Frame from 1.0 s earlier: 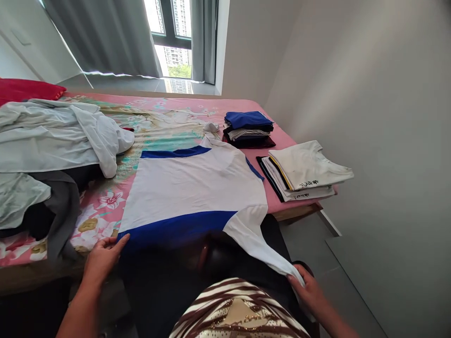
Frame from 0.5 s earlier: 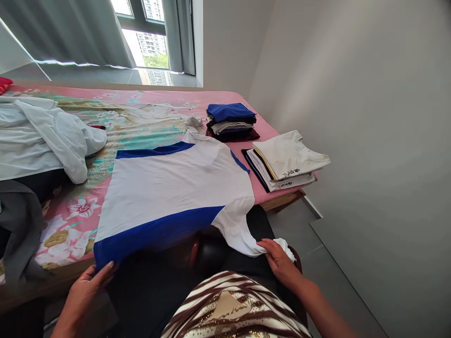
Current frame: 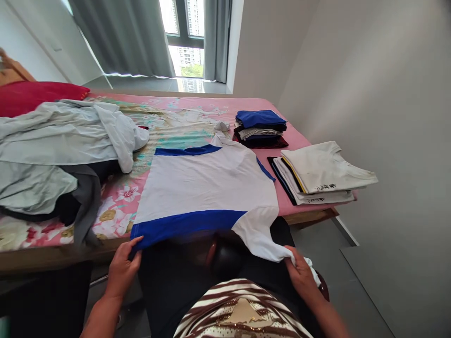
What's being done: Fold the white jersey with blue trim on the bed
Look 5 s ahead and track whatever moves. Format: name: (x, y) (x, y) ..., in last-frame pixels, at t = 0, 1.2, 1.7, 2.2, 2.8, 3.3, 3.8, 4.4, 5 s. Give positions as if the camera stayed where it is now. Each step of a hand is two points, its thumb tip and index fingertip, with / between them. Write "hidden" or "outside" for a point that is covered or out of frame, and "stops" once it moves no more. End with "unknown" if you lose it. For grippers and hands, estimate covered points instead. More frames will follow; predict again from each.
white jersey with blue trim: (206, 188) (207, 175) stops
right hand: (285, 256)/(281, 249) (267, 188)/(269, 185) (267, 191)/(272, 195) (271, 193)/(273, 199) (252, 198)/(251, 190) (246, 199)/(246, 189) (245, 201)/(246, 190) (255, 198)/(259, 186) (235, 194)/(227, 189)

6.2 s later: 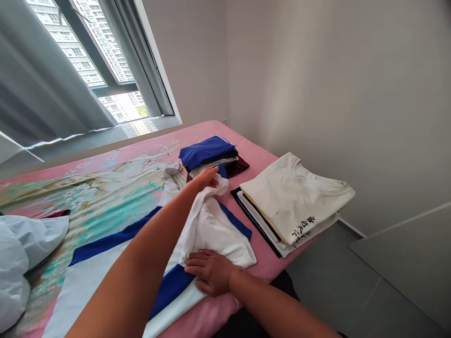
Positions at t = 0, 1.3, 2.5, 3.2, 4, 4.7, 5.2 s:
white jersey with blue trim: (159, 252) (150, 271) (165, 258) (158, 262) (131, 300) (164, 263) (157, 270)
left hand: (220, 173)/(219, 175) (145, 168)/(141, 158) outside outside outside outside outside
right hand: (196, 284)/(185, 270) (196, 298)/(182, 279) (199, 296)/(192, 264) (198, 293)/(192, 268) (199, 290)/(192, 263) (201, 290)/(196, 267) (199, 288)/(194, 267)

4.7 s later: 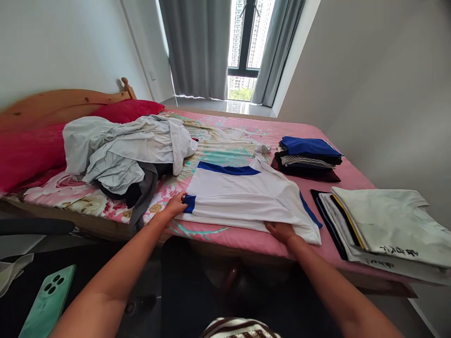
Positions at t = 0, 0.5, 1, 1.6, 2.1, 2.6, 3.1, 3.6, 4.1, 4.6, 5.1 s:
left hand: (187, 202)/(189, 192) (228, 219)/(233, 216) (210, 213)/(218, 205) (193, 212)/(201, 203) (188, 214)/(198, 209) (240, 194)/(240, 197) (261, 191)/(257, 192) (264, 186)/(263, 184) (255, 201)/(260, 199) (207, 208)/(208, 199) (199, 219)/(199, 209)
right hand: (265, 222)/(265, 209) (266, 220)/(265, 208) (266, 219)/(266, 205) (292, 232)/(289, 226) (304, 229)/(299, 227) (269, 224)/(264, 223) (269, 225)/(264, 222) (269, 224)/(264, 222) (269, 224)/(265, 221) (311, 230)/(305, 220) (309, 233)/(305, 228)

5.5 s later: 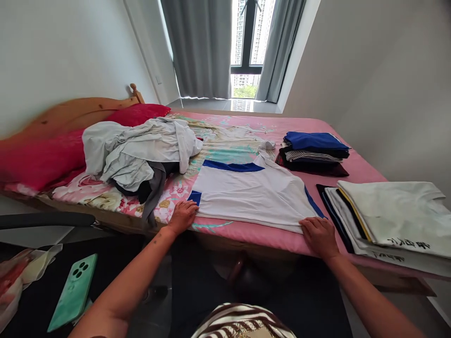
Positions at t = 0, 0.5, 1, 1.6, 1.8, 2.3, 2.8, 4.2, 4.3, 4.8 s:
left hand: (193, 212)/(199, 209) (199, 206)/(203, 204) (203, 206)/(212, 205) (223, 211)/(219, 197) (220, 204)/(217, 193) (216, 203)/(212, 191) (216, 202)/(212, 190) (231, 217)/(237, 208) (207, 218)/(215, 209) (193, 209)/(203, 203)
right hand: (303, 225)/(300, 223) (305, 221)/(300, 218) (293, 216)/(285, 213) (258, 205)/(261, 194) (256, 202)/(257, 193) (265, 205)/(268, 194) (308, 220)/(307, 211) (317, 219)/(322, 233) (315, 220)/(321, 234) (318, 218)/(319, 228)

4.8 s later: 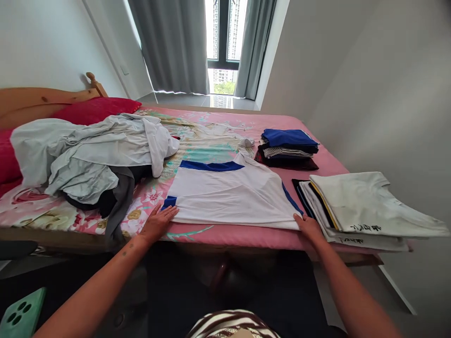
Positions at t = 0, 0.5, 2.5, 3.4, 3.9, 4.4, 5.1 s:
left hand: (168, 218)/(181, 211) (186, 216)/(199, 210) (245, 198)/(249, 189) stops
right hand: (295, 214)/(296, 223) (271, 204)/(268, 200) (277, 180)/(277, 179) (278, 184)/(277, 182) (285, 180)/(282, 179) unknown

